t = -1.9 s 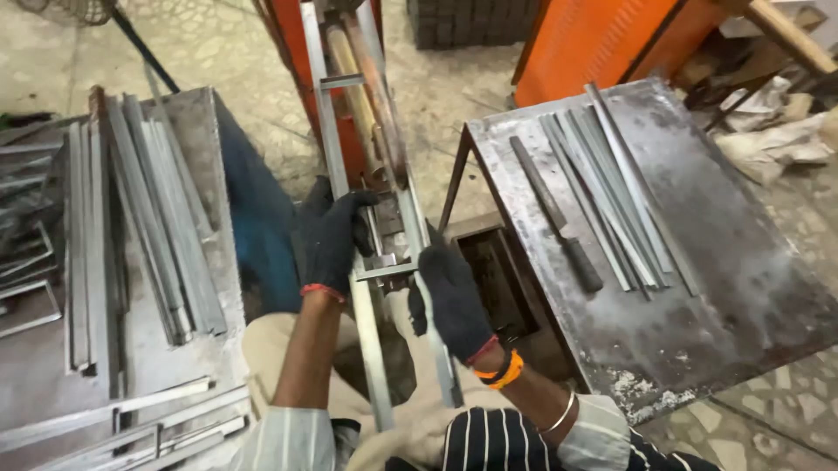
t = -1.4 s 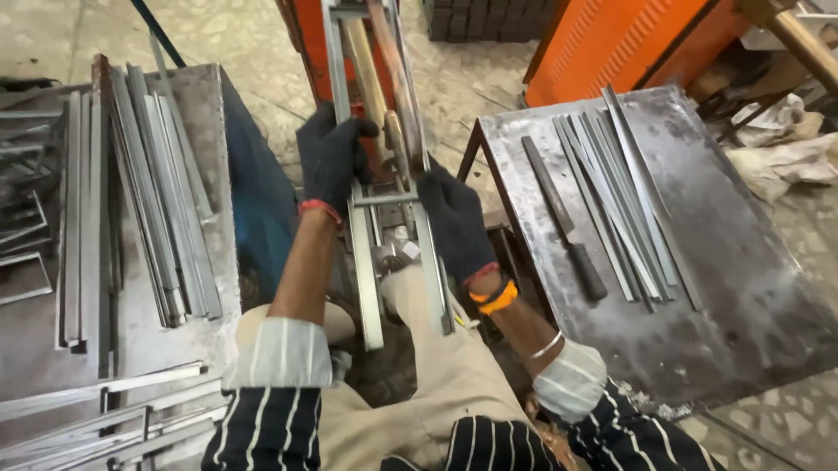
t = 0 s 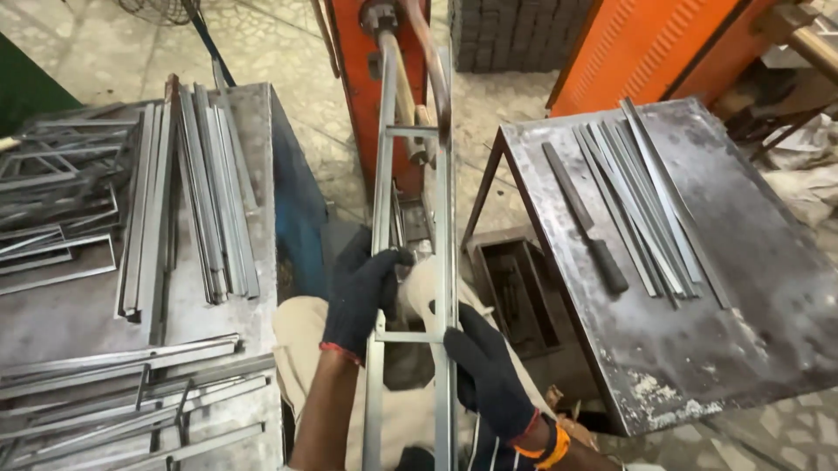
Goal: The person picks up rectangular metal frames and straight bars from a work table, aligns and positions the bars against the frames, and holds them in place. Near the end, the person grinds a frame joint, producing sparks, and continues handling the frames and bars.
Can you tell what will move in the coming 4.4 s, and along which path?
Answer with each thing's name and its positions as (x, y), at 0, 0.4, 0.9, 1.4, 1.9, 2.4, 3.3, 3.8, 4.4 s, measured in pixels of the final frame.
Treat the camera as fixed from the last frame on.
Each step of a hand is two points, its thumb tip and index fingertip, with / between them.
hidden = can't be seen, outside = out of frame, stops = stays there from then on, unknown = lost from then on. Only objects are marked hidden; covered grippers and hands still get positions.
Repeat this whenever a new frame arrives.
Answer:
flat steel gauge plate with rod: hidden (353, 238) (265, 397) (290, 244) (356, 255) (348, 263) (350, 269) (345, 276) (321, 280)
ladder-shaped metal frame: (412, 233) (305, 243) outside outside hidden hidden hidden hidden hidden
straight metal angle bar: hidden hidden hidden hidden hidden (221, 197) (217, 197) (254, 272) (262, 226)
left hand: (394, 251)/(399, 252) (307, 256)/(306, 251) outside (178, 370)/(175, 365) (256, 278)/(242, 285) (247, 284)/(236, 293) (237, 291)/(223, 295) (280, 349)/(296, 348) (296, 275)/(304, 269)
right hand: (451, 358)/(447, 332) (361, 291)/(374, 292) (290, 392)/(327, 393) (300, 283)/(289, 273) (360, 280)/(358, 274) (350, 286)/(350, 285) (353, 294)/(351, 290) (348, 301)/(341, 291) (329, 302)/(339, 294)

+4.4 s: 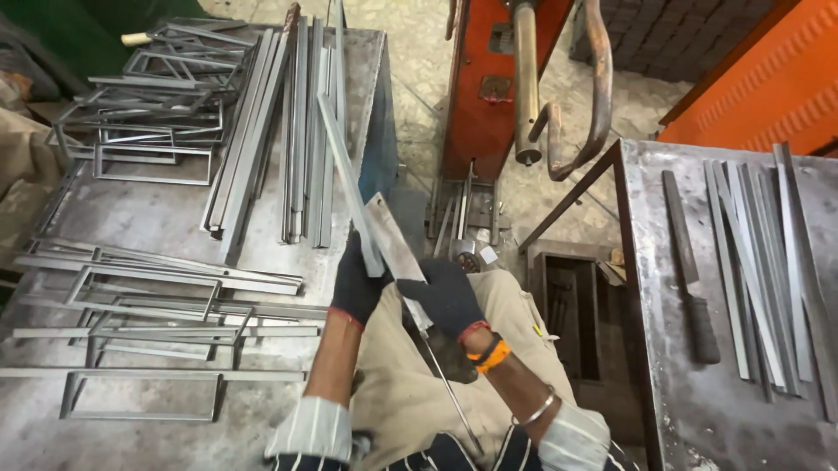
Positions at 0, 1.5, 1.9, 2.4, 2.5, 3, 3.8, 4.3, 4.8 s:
flat steel gauge plate with rod: (398, 259) (394, 233) (356, 240) (353, 251) (370, 245) (385, 243) (413, 238) (441, 228) (482, 202)
straight metal angle bar: (351, 186) (385, 252) (353, 261) (352, 268) (366, 266) (383, 262) (408, 251) (441, 255) (476, 236)
rectangular metal frame with long rail: (148, 285) (148, 285) (148, 285) (148, 285) (148, 285) (151, 275) (294, 174) (399, 230) (452, 214)
left hand: (370, 244)/(379, 240) (370, 208)/(380, 207) (326, 212)/(345, 219) (298, 226)/(321, 241) (258, 248)/(260, 233) (198, 260)/(198, 259) (272, 93)/(233, 47) (374, 163)/(347, 123) (431, 198)/(411, 160)
right hand: (402, 285)/(411, 278) (401, 268)/(410, 249) (396, 281)/(377, 274) (400, 280)/(376, 323) (415, 275)/(389, 320) (425, 272)/(396, 313) (445, 295)/(417, 323) (466, 298)/(441, 311) (494, 284)/(481, 301)

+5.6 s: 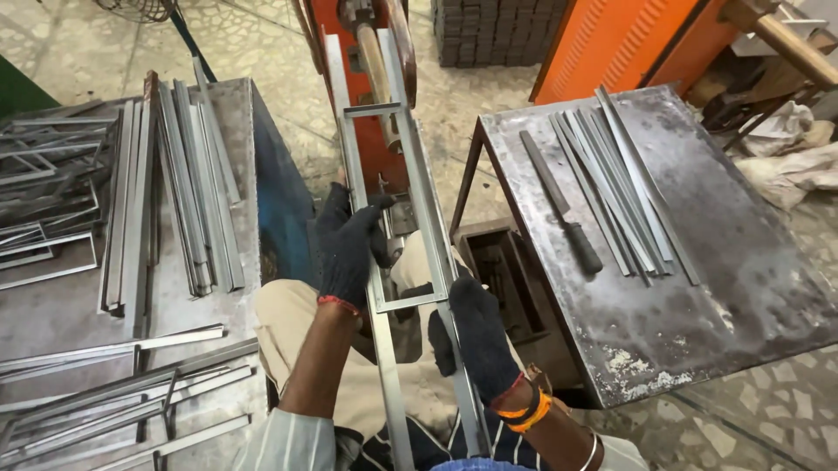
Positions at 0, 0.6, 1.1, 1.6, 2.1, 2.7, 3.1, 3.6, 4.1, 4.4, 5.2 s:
flat steel gauge plate with rod: (431, 196) hidden hidden hidden hidden hidden hidden hidden (324, 227) (221, 352) (194, 448)
straight metal angle bar: (433, 249) (421, 190) (423, 175) (424, 145) (420, 111) (413, 190) (417, 239) (415, 255) (301, 270) (161, 396) outside
rectangular metal frame with long rail: (389, 209) (383, 169) (387, 146) (394, 123) (382, 85) (373, 166) (370, 214) (365, 225) (251, 257) (126, 396) outside
left hand: (371, 206)/(371, 176) (375, 193)/(352, 145) (385, 182)/(379, 158) (389, 183)/(383, 154) (386, 137)/(382, 119) (377, 207)/(369, 174) (372, 254)/(372, 228) (379, 272)/(368, 231) (294, 287)/(278, 261) (206, 388)/(192, 381) outside
right hand: (461, 280)/(442, 334) (450, 260)/(434, 308) (450, 239)/(423, 259) (449, 211)/(433, 217) (439, 159)/(432, 174) (440, 247)/(426, 259) (439, 296)/(436, 273) (439, 332)/(440, 311) (338, 283)/(360, 297) (256, 380)/(280, 378) (227, 436)/(263, 425)

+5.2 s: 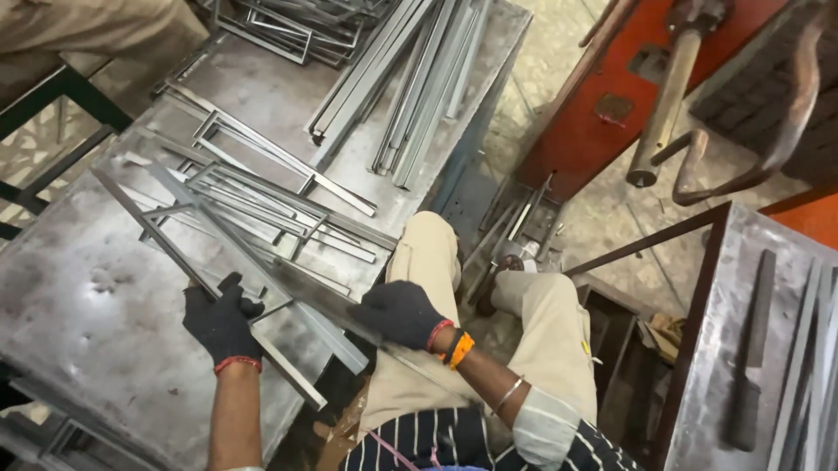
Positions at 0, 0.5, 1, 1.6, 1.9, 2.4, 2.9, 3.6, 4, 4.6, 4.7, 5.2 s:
flat steel gauge plate with rod: (321, 298) (379, 236) (501, 212) (501, 252) (501, 252) (518, 224) (642, 135) (487, 204) (405, 216) (467, 212) (471, 210) (483, 206)
straight metal angle bar: (255, 268) (175, 291) (181, 267) hidden hidden hidden hidden hidden hidden hidden hidden hidden
rectangular metal frame with long rail: (216, 264) (139, 303) (163, 287) hidden hidden hidden hidden hidden hidden hidden hidden hidden
straight metal angle bar: hidden hidden hidden (414, 84) (438, 124) (489, 91) (594, 141) (474, 223) (398, 237) (459, 234) (462, 232) (476, 227)
rectangular metal frame with long rail: (249, 203) (249, 203) (249, 203) (249, 203) (249, 203) (249, 203) (249, 203) (249, 203) (249, 203) (232, 184) (232, 180) (332, 58)
left hand: (237, 288)/(208, 269) (129, 329)/(118, 326) (388, 190)/(376, 186) (391, 183)/(376, 181) (403, 258)/(410, 262) (476, 200)/(484, 208) (526, 288)/(516, 253) (467, 164)/(480, 178) (367, 177)/(390, 189) (254, 187)/(267, 184) (257, 182)/(264, 180) (328, 90)/(326, 82)
right hand: (350, 309)/(373, 320) (414, 262)/(411, 282) (497, 225)/(490, 216) (496, 263)/(493, 249) (496, 265)/(489, 255) (510, 244)/(513, 238) (607, 177)/(632, 167) (502, 252)/(512, 226) (455, 262)/(412, 298) (494, 266)/(463, 293) (500, 262)/(470, 285) (507, 266)/(473, 284)

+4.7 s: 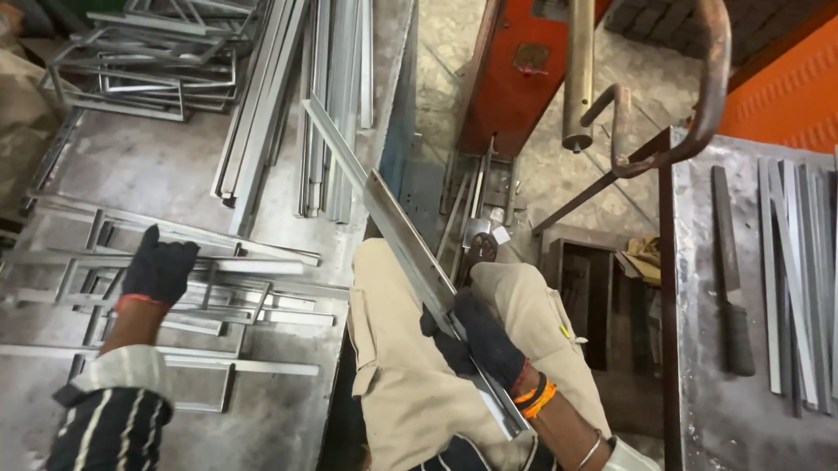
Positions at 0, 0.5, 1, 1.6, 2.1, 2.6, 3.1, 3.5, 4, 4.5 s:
flat steel gauge plate with rod: (414, 242) (422, 241) (459, 236) (543, 224) (642, 256) hidden hidden hidden hidden hidden
straight metal angle bar: (410, 268) (412, 259) (435, 249) (501, 252) (573, 271) (580, 251) (610, 209) (623, 211) (636, 140) (596, 223)
rectangular metal frame with long rail: (147, 275) (184, 136) (401, 214) (522, 234) (639, 276) (656, 233) (695, 181) (671, 179) (671, 96) (651, 204)
left hand: (182, 259)/(190, 252) (212, 156)/(208, 147) (368, 137)/(338, 84) (468, 183)/(453, 145) (563, 255)/(545, 179) (578, 225)/(572, 159) (608, 203)/(607, 175) (586, 216)/(587, 173) (590, 129)/(596, 107) (571, 225)/(578, 196)
right hand: (458, 290)/(434, 322) (464, 302)/(436, 326) (485, 318)/(465, 332) (553, 319)/(521, 321) (624, 375)/(582, 411) (637, 341)/(596, 375) (660, 282)/(614, 291) (664, 288)/(631, 265) (664, 204)/(638, 198) (609, 313)/(582, 321)

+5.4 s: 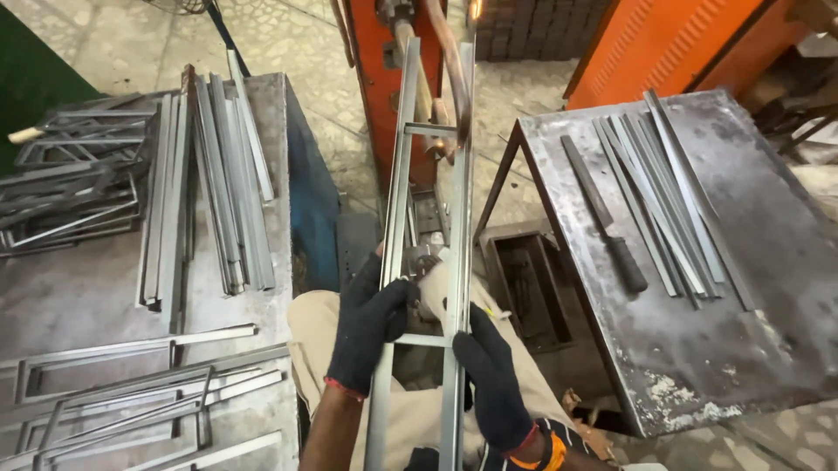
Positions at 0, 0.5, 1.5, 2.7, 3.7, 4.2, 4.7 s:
flat steel gauge plate with rod: hidden (313, 261) (285, 261) (389, 291) (379, 295) (339, 258) (327, 201)
straight metal angle bar: (458, 268) (327, 277) outside hidden hidden hidden hidden
rectangular metal frame with long rail: (422, 235) (263, 275) outside hidden hidden hidden hidden
straight metal angle bar: hidden hidden hidden (232, 202) (264, 299) (274, 179) (310, 211)
left hand: (402, 286)/(398, 242) (288, 304)/(262, 281) (172, 402)/(164, 399) (259, 287)/(246, 295) (272, 328)/(286, 315) (315, 257)/(335, 268) (336, 297)/(351, 295)
right hand: (459, 344)/(458, 309) (335, 306)/(355, 306) (290, 302)/(281, 279) (388, 305)/(384, 290) (378, 311)/(373, 299) (348, 284)/(362, 272) (323, 232)/(330, 198)

